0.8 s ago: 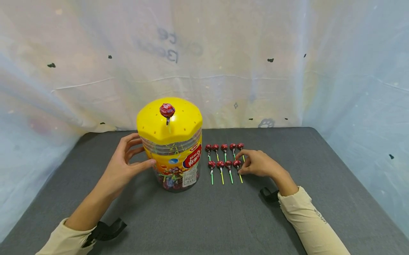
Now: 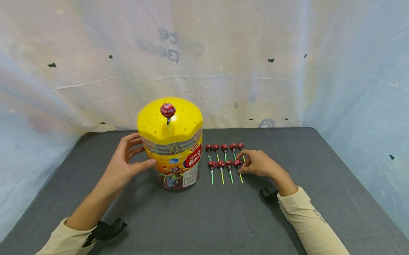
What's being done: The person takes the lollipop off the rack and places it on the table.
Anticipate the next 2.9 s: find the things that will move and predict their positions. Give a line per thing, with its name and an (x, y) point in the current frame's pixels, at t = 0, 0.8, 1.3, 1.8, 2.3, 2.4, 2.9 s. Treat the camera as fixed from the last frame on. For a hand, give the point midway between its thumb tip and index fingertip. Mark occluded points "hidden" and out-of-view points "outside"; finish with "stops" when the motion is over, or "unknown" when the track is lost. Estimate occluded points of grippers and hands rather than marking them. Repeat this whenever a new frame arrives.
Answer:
right hand: (236, 167) (235, 166) (234, 161) (211, 159) (202, 160) (201, 160) (196, 156)

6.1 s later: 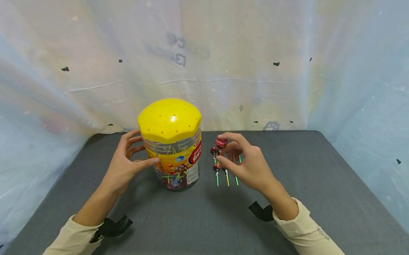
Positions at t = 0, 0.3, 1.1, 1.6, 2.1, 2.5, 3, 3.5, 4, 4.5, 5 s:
plastic lollipop tub with yellow rack lid: (172, 145) (172, 145) (172, 146) (172, 145) (172, 145) (172, 145) (171, 145) (171, 145) (170, 141) (169, 137) (169, 138)
red lollipop with yellow stick: (221, 144) (228, 144) (241, 143) (248, 148) (251, 153) (251, 158) (251, 164) stops
right hand: (215, 149) (224, 149) (237, 148) (245, 152) (248, 157) (248, 162) (248, 167) stops

